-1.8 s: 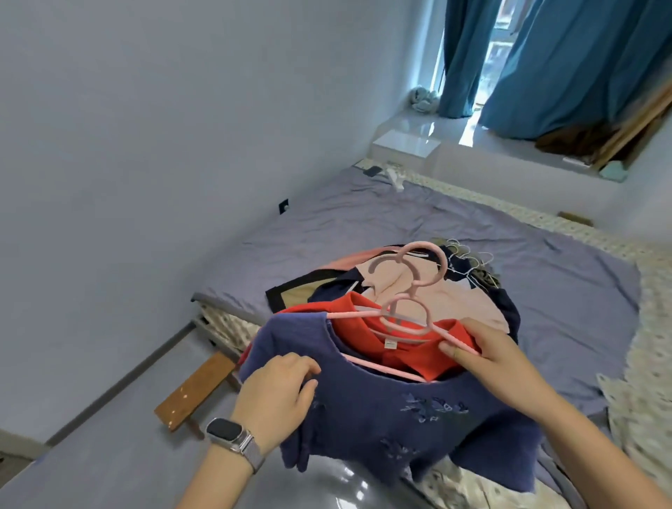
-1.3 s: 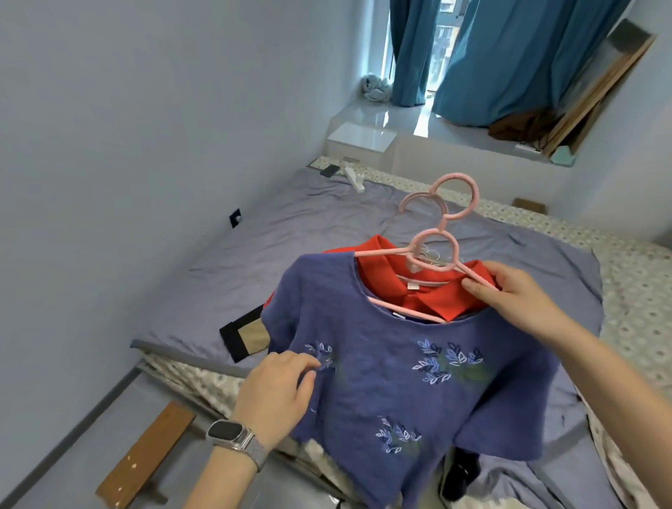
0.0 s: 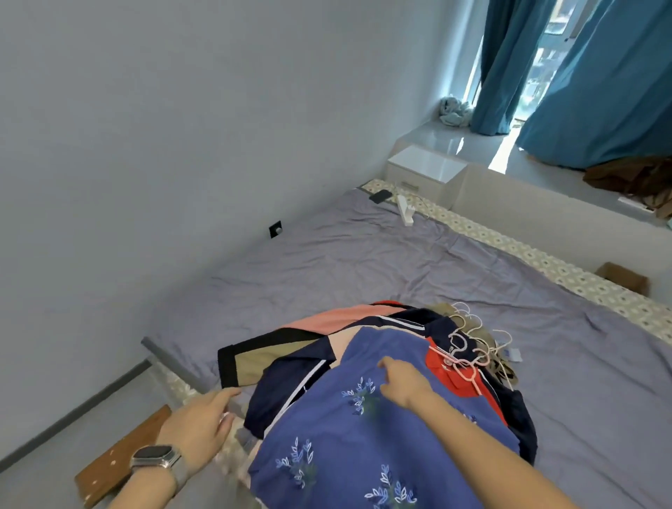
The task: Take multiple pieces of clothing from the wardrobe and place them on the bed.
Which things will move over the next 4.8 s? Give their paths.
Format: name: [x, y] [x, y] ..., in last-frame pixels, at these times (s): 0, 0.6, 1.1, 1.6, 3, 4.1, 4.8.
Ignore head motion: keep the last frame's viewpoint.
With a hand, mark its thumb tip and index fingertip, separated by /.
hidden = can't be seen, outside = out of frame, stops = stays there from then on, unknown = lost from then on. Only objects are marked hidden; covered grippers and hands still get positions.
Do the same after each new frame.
left hand: [238, 405]/[246, 381] outside unknown
right hand: [386, 384]/[381, 366] outside unknown

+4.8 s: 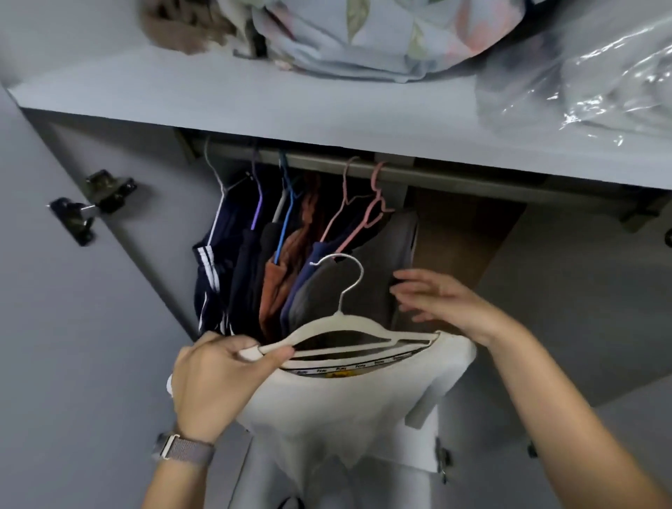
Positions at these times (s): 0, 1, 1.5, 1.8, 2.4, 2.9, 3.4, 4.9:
white T-shirt on white hanger: [341, 404] [316, 404] [346, 463] outside outside outside outside hidden
gray T-shirt on pink hanger: [362, 278] [369, 299] [377, 355] [400, 418] outside hidden hidden hidden
left hand: [299, 345]/[266, 362] [248, 323]/[235, 319] [306, 365]/[282, 350] [343, 430]/[320, 403] outside unknown
right hand: [396, 297]/[388, 276] [388, 262]/[398, 252] [405, 342]/[407, 359] [443, 439]/[480, 499] outside unknown

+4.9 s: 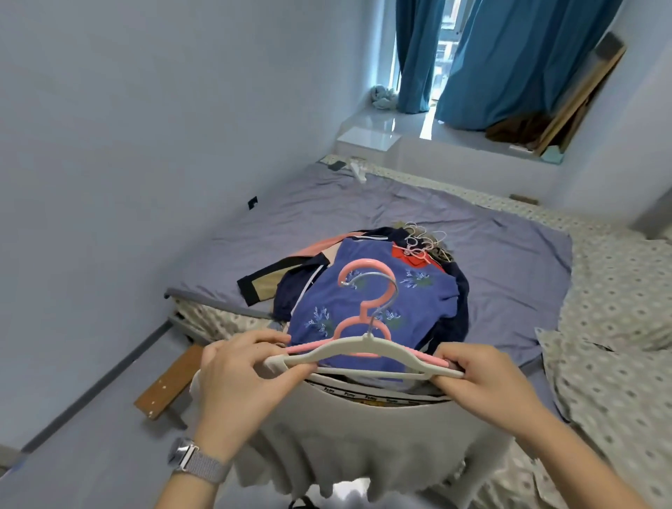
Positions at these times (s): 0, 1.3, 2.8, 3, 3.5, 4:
white T-shirt on white hanger: [362, 441] [398, 263] hidden hidden hidden hidden
gray T-shirt on pink hanger: [368, 386] [419, 218] hidden hidden hidden hidden
left hand: [314, 366]/[300, 360] [354, 218]/[357, 215] unknown
right hand: [438, 378]/[449, 376] [435, 208]/[440, 214] outside unknown

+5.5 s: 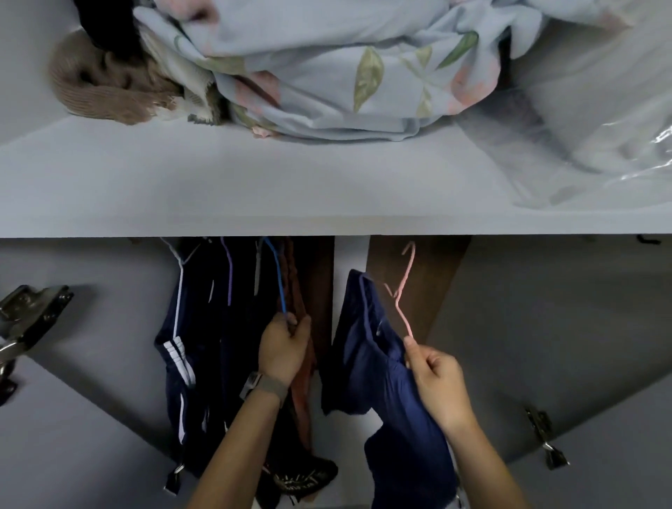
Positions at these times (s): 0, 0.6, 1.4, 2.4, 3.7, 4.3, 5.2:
blue pants on thin pink hanger: [394, 394] [417, 436] outside hidden hidden hidden hidden
rust fleece pants on blue hanger: [301, 367] [349, 384] outside hidden hidden hidden hidden
left hand: [306, 317]/[300, 327] [374, 377]/[349, 390] outside unknown
right hand: [405, 339]/[412, 374] [435, 378]/[416, 381] outside unknown

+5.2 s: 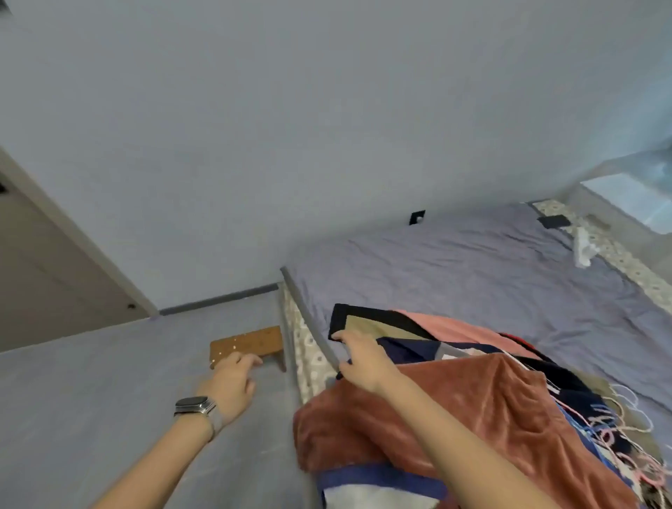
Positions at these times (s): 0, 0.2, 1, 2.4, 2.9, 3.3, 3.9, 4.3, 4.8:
left hand: [250, 375]/[260, 360] [66, 468]/[82, 438] unknown
right hand: [343, 360]/[335, 336] [178, 399]/[169, 374] unknown

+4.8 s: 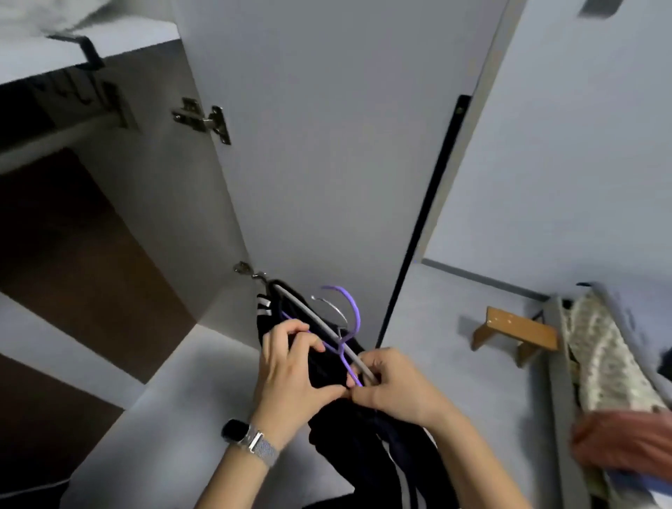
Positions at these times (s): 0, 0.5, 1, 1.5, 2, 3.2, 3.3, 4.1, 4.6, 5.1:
black garment with yellow print on gray hanger: [383, 430] outside outside outside outside hidden hidden hidden hidden hidden
navy white-striped pants on purple hanger: [352, 436] [595, 491] outside outside outside outside hidden hidden hidden hidden
left hand: [347, 390]/[325, 353] outside/[645, 417] outside outside outside [557, 368]/[533, 327] [510, 411]/[478, 366] outside outside outside
right hand: [353, 395]/[352, 391] outside outside outside outside [629, 368]/[594, 320] [573, 390]/[533, 341] [153, 471]/[103, 453] outside outside

